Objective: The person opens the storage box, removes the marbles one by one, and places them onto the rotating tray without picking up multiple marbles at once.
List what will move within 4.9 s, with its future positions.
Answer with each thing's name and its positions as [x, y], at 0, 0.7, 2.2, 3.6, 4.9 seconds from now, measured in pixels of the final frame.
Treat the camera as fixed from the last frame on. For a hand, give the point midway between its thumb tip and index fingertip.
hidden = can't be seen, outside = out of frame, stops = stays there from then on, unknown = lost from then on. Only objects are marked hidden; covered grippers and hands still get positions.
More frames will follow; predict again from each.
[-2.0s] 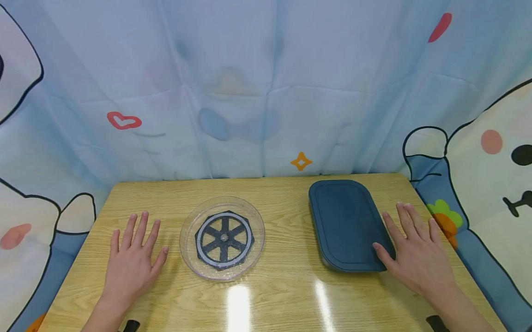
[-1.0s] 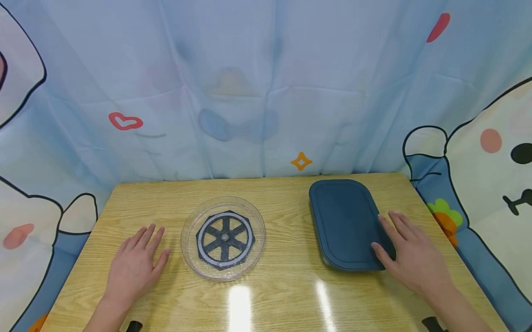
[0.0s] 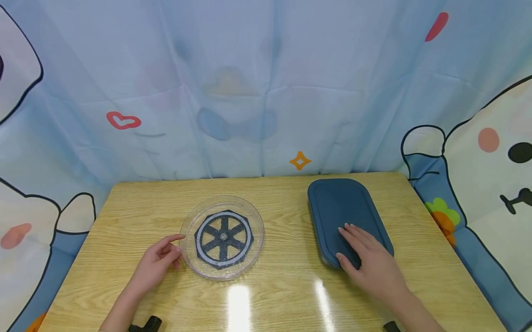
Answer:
dark blue storage box lid: [349, 222] [349, 222] [352, 218] [374, 209] [404, 218]
right hand: [350, 240] [335, 247] [342, 240] [406, 223] [467, 230]

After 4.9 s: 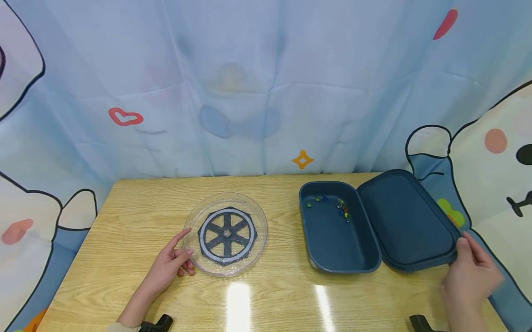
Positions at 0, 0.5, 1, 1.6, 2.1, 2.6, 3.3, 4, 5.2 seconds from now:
dark blue storage box lid: [408, 219] [406, 226] [402, 232] stops
blue glass marble: [325, 198] [325, 198] [325, 198] [325, 198] [325, 198] [325, 198] [315, 202] [306, 205] [304, 206]
right hand: [472, 232] [468, 243] [468, 245] [436, 211] [385, 184] [345, 182] [331, 197] [322, 204] [318, 205]

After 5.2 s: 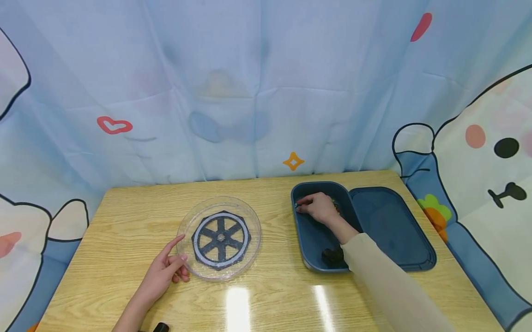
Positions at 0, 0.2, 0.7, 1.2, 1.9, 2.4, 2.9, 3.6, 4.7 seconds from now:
blue glass marble: [297, 207] [296, 206] [298, 203] [297, 191] [254, 205] [241, 226] [237, 236] [230, 253] [230, 253]
right hand: [311, 205] [311, 204] [312, 200] [310, 190] [269, 204] [257, 226] [254, 234] [274, 209] [317, 194]

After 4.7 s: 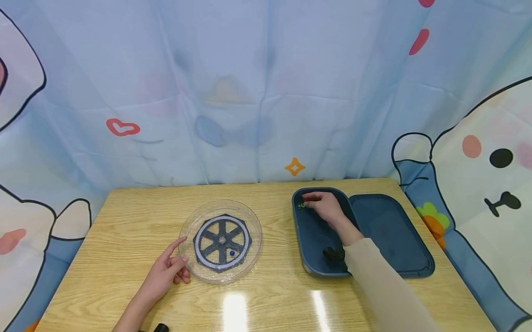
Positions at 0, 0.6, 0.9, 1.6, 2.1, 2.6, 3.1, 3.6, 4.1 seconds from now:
yellow-green glass marble: [303, 205] [302, 208] [303, 208] [306, 201] [302, 192] [273, 200] [242, 232] [233, 247] [234, 255]
right hand: [317, 199] [315, 205] [316, 206] [318, 198] [314, 192] [286, 200] [256, 232] [249, 245] [265, 225]

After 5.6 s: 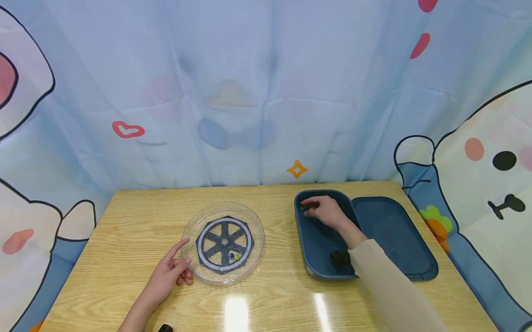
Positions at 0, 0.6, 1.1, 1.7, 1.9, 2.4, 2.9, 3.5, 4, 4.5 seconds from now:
green glass marble: [303, 208] [301, 213] [300, 211] [306, 197] [304, 196] [279, 203] [256, 222] [243, 240] [236, 270] [236, 270]
right hand: [316, 207] [313, 211] [313, 210] [318, 197] [316, 196] [293, 203] [270, 221] [259, 238] [272, 226] [315, 202]

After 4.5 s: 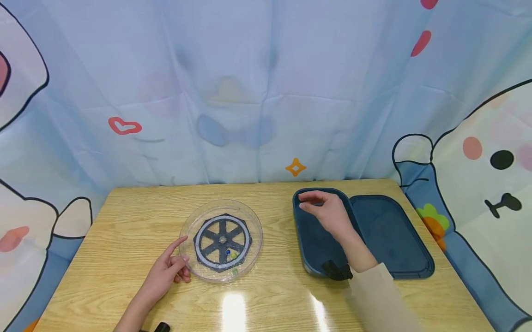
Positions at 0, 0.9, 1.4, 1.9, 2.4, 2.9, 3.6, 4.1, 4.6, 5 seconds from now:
yellow glass marble: hidden hidden [316, 224] [305, 221] [304, 219] [306, 222] [305, 221] [301, 207] [282, 210] [260, 228]
right hand: [313, 200] [337, 203] [328, 208] [317, 215] [318, 217] [319, 221] [319, 217] [314, 207] [295, 211] [274, 229]

